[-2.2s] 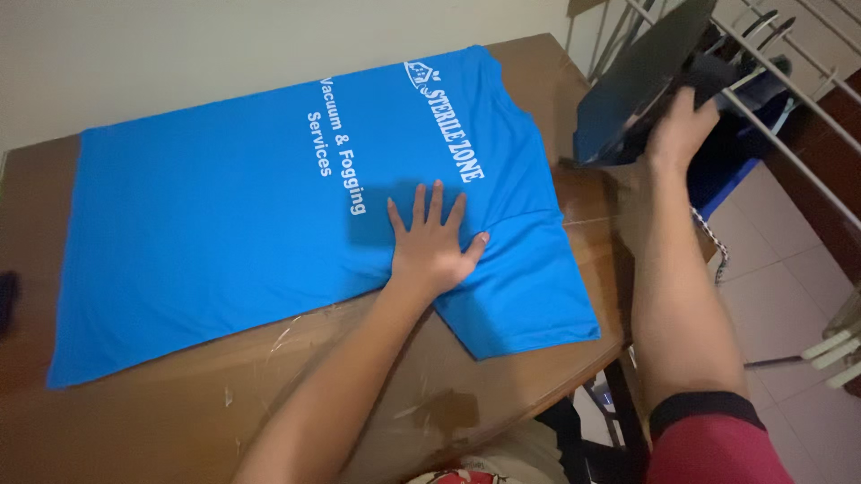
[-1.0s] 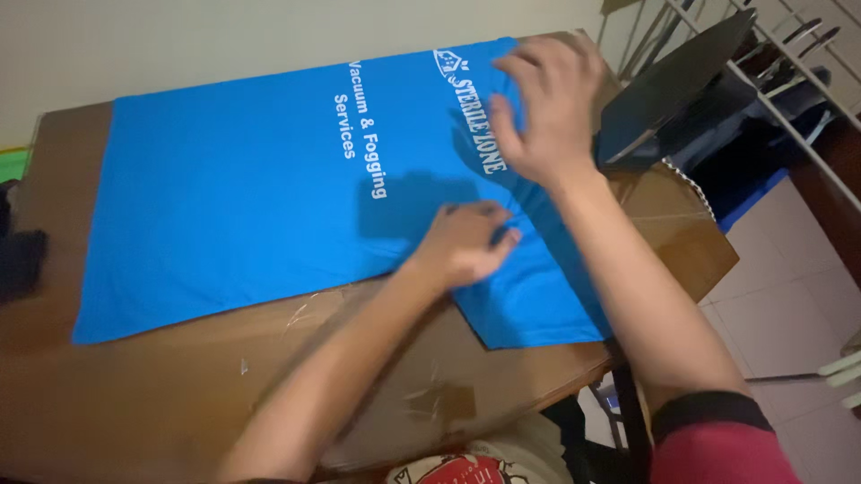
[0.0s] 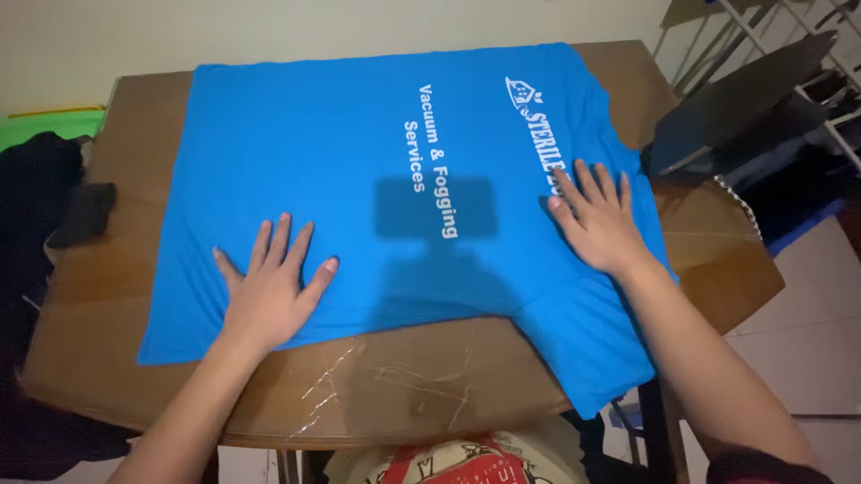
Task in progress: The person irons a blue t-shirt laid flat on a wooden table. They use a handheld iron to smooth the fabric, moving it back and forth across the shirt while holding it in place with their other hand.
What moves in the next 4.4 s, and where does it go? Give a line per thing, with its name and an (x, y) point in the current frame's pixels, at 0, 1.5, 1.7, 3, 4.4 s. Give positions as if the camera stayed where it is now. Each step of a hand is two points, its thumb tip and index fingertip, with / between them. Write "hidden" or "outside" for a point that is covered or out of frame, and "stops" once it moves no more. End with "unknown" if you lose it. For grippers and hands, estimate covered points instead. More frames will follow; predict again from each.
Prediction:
blue printed t-shirt: (397, 204) (374, 220) stops
black corded clothes iron: (733, 118) (733, 118) (733, 118) (737, 122) (625, 158)
left hand: (333, 267)/(305, 227) (317, 185)/(314, 184) (404, 191)/(399, 182) (548, 189)/(541, 159) (524, 228)/(510, 184)
right hand: (553, 205)/(559, 170) (536, 168)/(545, 143) (630, 128)/(628, 115) (757, 119)/(756, 119) (633, 113)/(647, 115)

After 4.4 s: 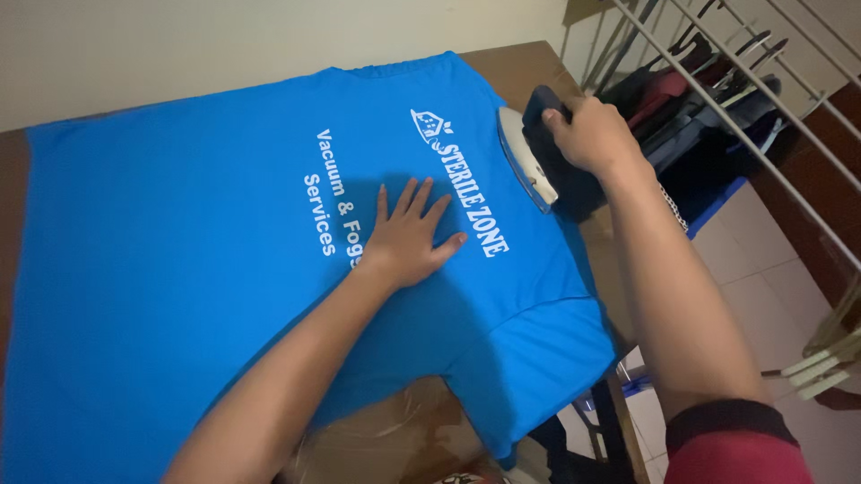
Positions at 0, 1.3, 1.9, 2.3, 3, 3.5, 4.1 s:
black corded clothes iron: (548, 155) (536, 163) (530, 163) (515, 156) (520, 165) (511, 159) (502, 159)
right hand: (546, 112)/(559, 112) (533, 124)/(550, 125) (528, 121)/(544, 123) (513, 117)/(527, 117) (516, 126)/(541, 132) (507, 121)/(531, 130) (499, 122)/(517, 121)

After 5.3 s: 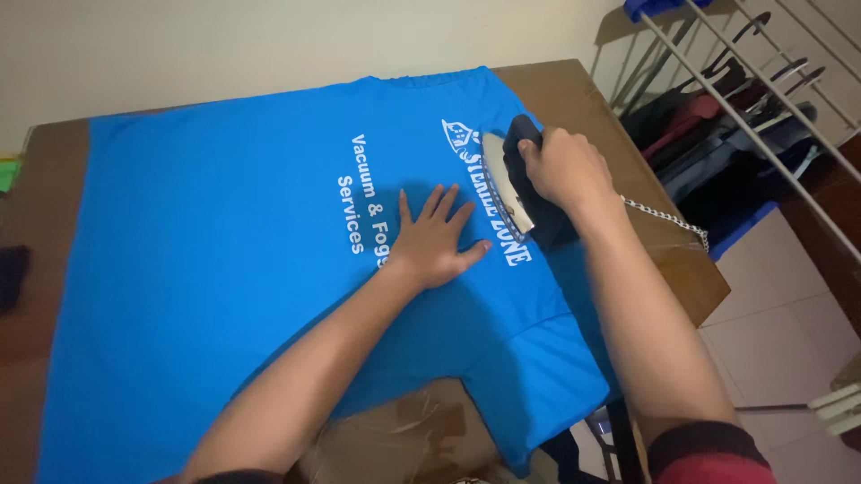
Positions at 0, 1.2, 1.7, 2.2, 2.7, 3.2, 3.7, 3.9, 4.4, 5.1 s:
black corded clothes iron: (526, 183) (513, 183) (505, 176) (501, 179) (503, 175) (499, 171) (493, 172) (488, 167) (491, 179) (473, 173)
left hand: (487, 247)/(467, 203) (485, 246)/(467, 202) (478, 238)/(462, 200) (430, 188)/(439, 172) (363, 236)/(351, 200) (363, 236)/(349, 199) stops
right hand: (524, 144)/(545, 149) (511, 144)/(530, 149) (503, 136)/(521, 141) (499, 140)/(520, 147) (501, 135)/(521, 139) (497, 130)/(516, 133) (490, 129)/(510, 134) (479, 131)/(503, 132) (496, 174)/(508, 150) (485, 172)/(488, 130)

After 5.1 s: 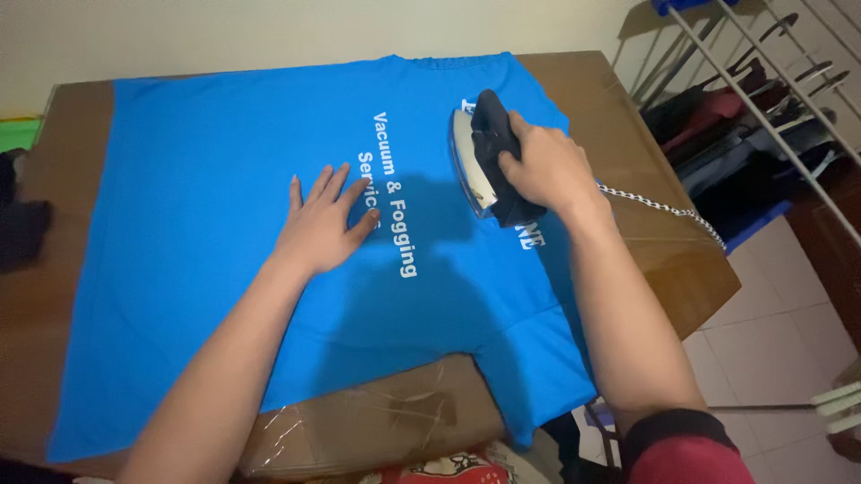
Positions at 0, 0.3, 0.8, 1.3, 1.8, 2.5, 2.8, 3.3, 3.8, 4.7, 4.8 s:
black corded clothes iron: (494, 160) (495, 176) (490, 174) (485, 174) (475, 172) (469, 176) (458, 160) (457, 161) (485, 154) (448, 157) (444, 158)
left hand: (375, 217)/(363, 180) (375, 217)/(363, 181) (366, 204)/(352, 178) (361, 211)/(341, 177) (361, 212)/(340, 177) (359, 212)/(339, 176) (358, 213)/(338, 175) (358, 211)/(338, 174) (410, 155)/(409, 126) (345, 186)/(331, 158) (326, 190)/(310, 161)
right hand: (506, 159)/(511, 118) (507, 177)/(512, 136) (501, 174)/(506, 134) (496, 173)/(502, 126) (485, 170)/(494, 122) (480, 174)/(484, 128) (470, 157)/(474, 109) (468, 158)/(475, 113) (496, 146)/(507, 104) (458, 147)/(467, 103) (456, 153)/(465, 109)

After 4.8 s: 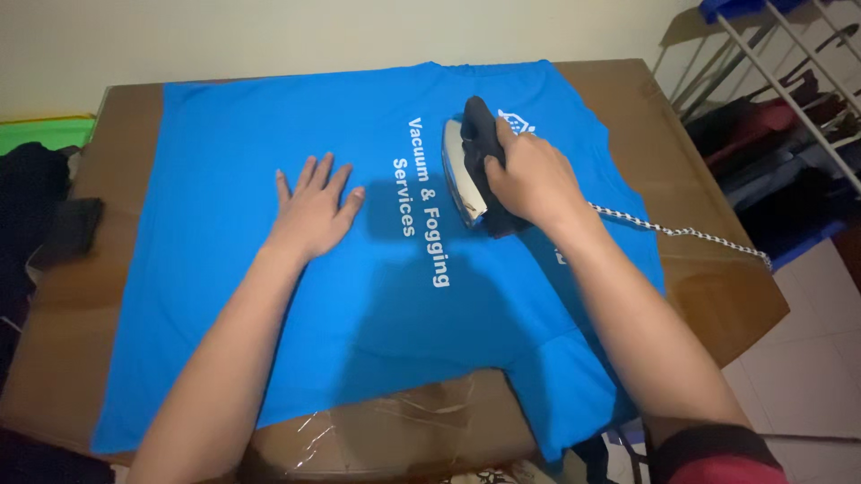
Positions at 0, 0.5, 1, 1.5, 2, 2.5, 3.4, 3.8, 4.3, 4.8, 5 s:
black corded clothes iron: (480, 167) (472, 171) (464, 175) (457, 174) (448, 179) (445, 188) (426, 169) (421, 177) (419, 182) (443, 176) (462, 150)
left hand: (360, 195)/(346, 165) (343, 195)/(326, 166) (344, 196)/(327, 165) (345, 196)/(328, 166) (347, 198)/(328, 168) (346, 196)/(327, 165) (346, 196)/(326, 165) (346, 197)/(327, 164) (375, 180)/(368, 165) (464, 147)/(444, 139) (468, 122)/(464, 132)
right hand: (493, 163)/(504, 118) (481, 168)/(489, 134) (469, 172)/(478, 134) (463, 168)/(471, 131) (458, 174)/(463, 132) (454, 183)/(462, 137) (431, 166)/(440, 138) (428, 172)/(437, 132) (420, 177)/(430, 128) (629, 192)/(632, 199) (681, 190)/(709, 205)

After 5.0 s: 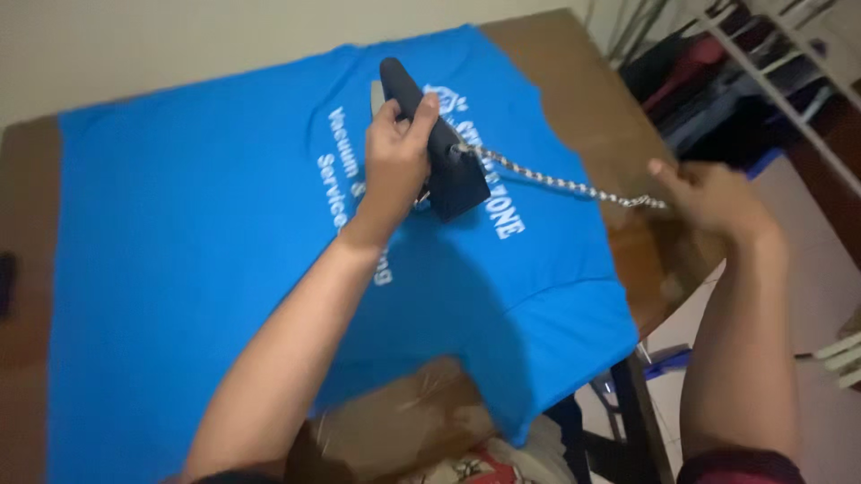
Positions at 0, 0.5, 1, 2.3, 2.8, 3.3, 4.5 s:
black corded clothes iron: (425, 138) (431, 139) (391, 166) (360, 176) (355, 183) (352, 192) (336, 195)
left hand: (428, 108)/(426, 120) (444, 101)/(440, 109) (364, 115)/(404, 160) (246, 219)/(226, 190) (229, 214)/(208, 185) stops
right hand: (650, 165)/(679, 177) (601, 204)/(601, 204) (398, 176)/(411, 108) (360, 167)/(364, 114) (354, 176)/(355, 119) (351, 185)/(357, 130) (334, 184)/(335, 135)

